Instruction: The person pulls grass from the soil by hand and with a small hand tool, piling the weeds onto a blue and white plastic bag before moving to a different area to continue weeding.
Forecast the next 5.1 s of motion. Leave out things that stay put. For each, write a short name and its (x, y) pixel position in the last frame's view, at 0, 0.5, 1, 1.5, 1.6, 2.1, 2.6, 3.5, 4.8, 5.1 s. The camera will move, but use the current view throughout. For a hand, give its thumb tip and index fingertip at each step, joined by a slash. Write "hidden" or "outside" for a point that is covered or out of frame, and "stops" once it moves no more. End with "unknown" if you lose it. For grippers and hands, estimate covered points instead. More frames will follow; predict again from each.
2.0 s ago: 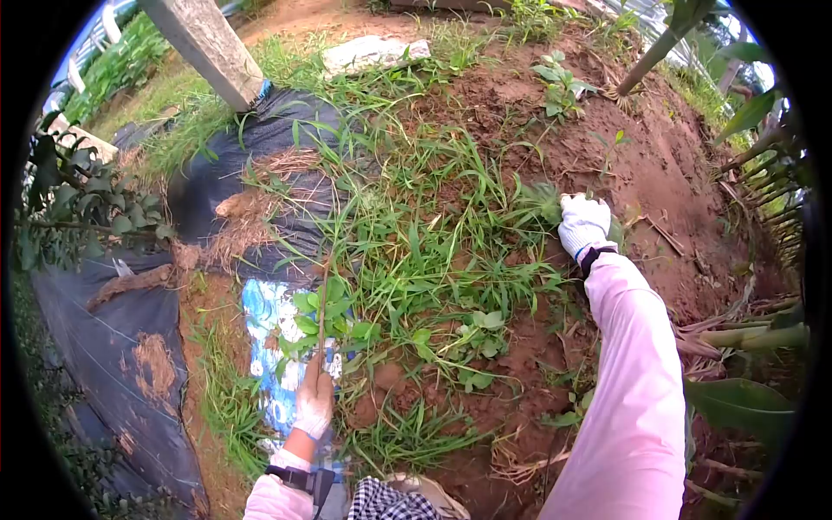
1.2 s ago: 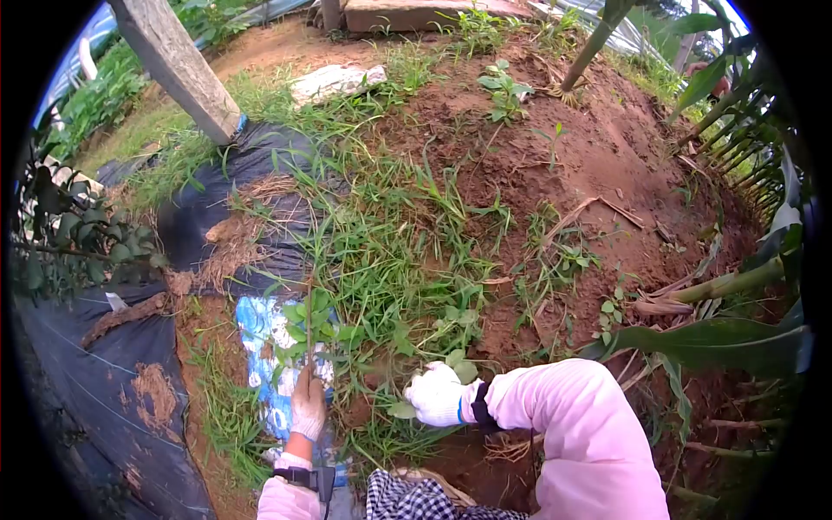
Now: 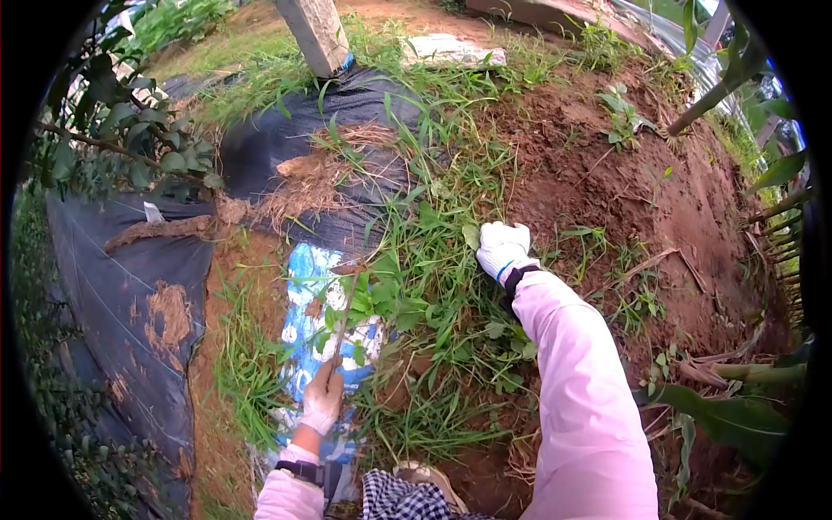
small hand hoe: (345, 322) (343, 324) (342, 323) (342, 320) (343, 321) (340, 317) (338, 320) (287, 349) (247, 424) (228, 432)
bunch of pulled green weeds: (439, 273) (429, 276) (425, 266) (441, 251) (441, 254) (405, 323) (423, 312) (401, 333) (280, 412) (265, 407)
left hand: (338, 377)/(337, 364) (337, 378)/(337, 365) (337, 376)/(336, 363) (335, 375)/(334, 362) (336, 376)/(335, 365) (334, 375)/(336, 362) (336, 378)/(337, 367) (308, 402)/(311, 391) (279, 466)/(275, 453) (273, 479)/(274, 466)
right hand: (486, 246)/(490, 240) (447, 233)/(440, 192) (451, 240)/(463, 244) (481, 182)/(503, 172) (489, 184)/(508, 178) (452, 382)/(444, 361) (477, 225)/(476, 205) (400, 280)/(428, 235) (340, 466)/(330, 442) (397, 396)/(406, 379)

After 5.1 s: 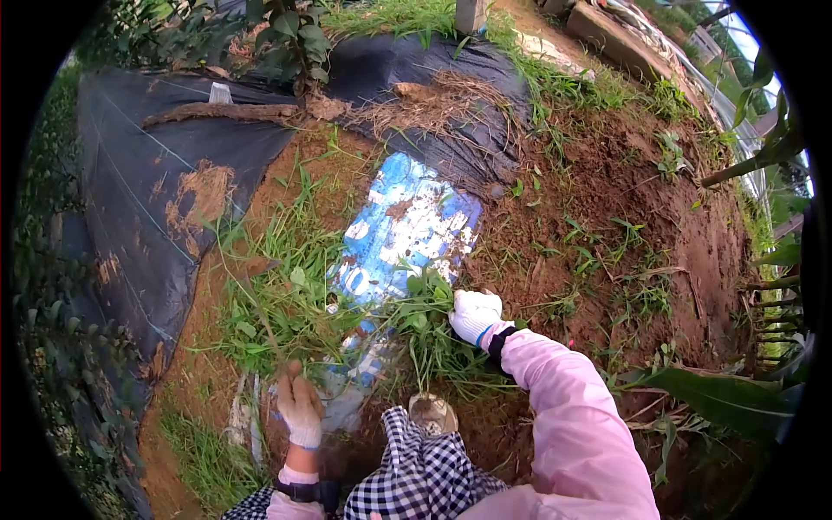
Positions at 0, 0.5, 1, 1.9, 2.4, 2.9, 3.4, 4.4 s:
small hand hoe: (259, 312) (263, 330) (268, 346) (280, 331) (296, 313) (295, 320) (302, 318) (293, 321)
bunch of pulled green weeds: (293, 305) (281, 303) (291, 285) stops
left hand: (297, 377)/(297, 364) (261, 390)/(259, 377) (295, 381)/(293, 370) (306, 367)/(303, 357) (318, 351)/(314, 343) (317, 357)/(314, 347) (321, 355)/(318, 346) (314, 367)/(312, 357)
right hand: (451, 315)/(461, 302) (341, 279)/(381, 220) (477, 249)/(486, 260) (514, 226)/(522, 235) (549, 286)/(553, 260) (550, 263)/(554, 245) (505, 285)/(508, 278) (503, 210)/(502, 199)

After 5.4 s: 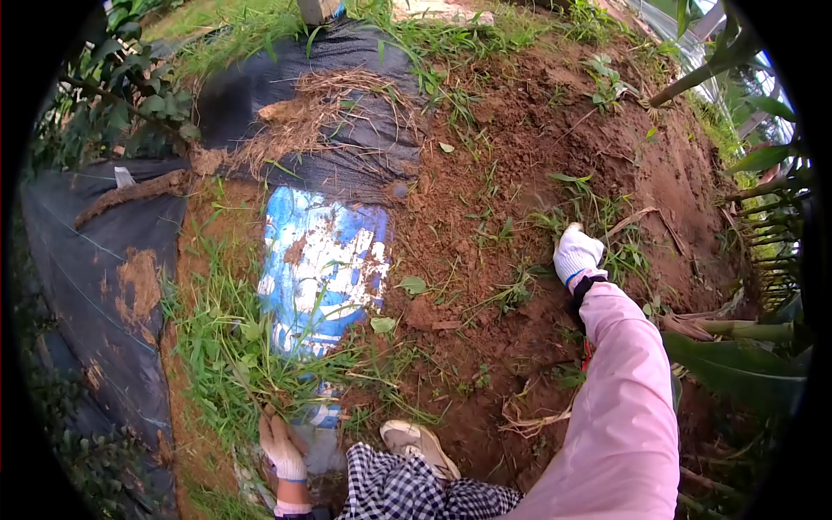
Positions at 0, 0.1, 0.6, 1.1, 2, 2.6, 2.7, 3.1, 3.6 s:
small hand hoe: (243, 382) (243, 382) (244, 389) (250, 392) (233, 404) (224, 421) (217, 427) (198, 449) hidden
dry tan corn leaf: (629, 220) (626, 231) (631, 224) (631, 224) (546, 246) (378, 309) (384, 301) (244, 396) (175, 418)
left hand: (274, 417)/(270, 407) (275, 419)/(271, 408) (274, 422)/(272, 413) (279, 424)/(275, 414) (273, 445)/(269, 432) (267, 465)/(263, 451) (261, 470)/(258, 457) (240, 485)/(231, 472) (229, 493)/(225, 481)
right hand: (564, 244)/(569, 235) (556, 250)/(559, 254) (575, 194)/(581, 203) (483, 256)/(520, 222) (445, 324)/(467, 314) (384, 390)/(378, 337) (394, 387)/(395, 346) (220, 459)/(227, 427) (142, 500)/(141, 467)

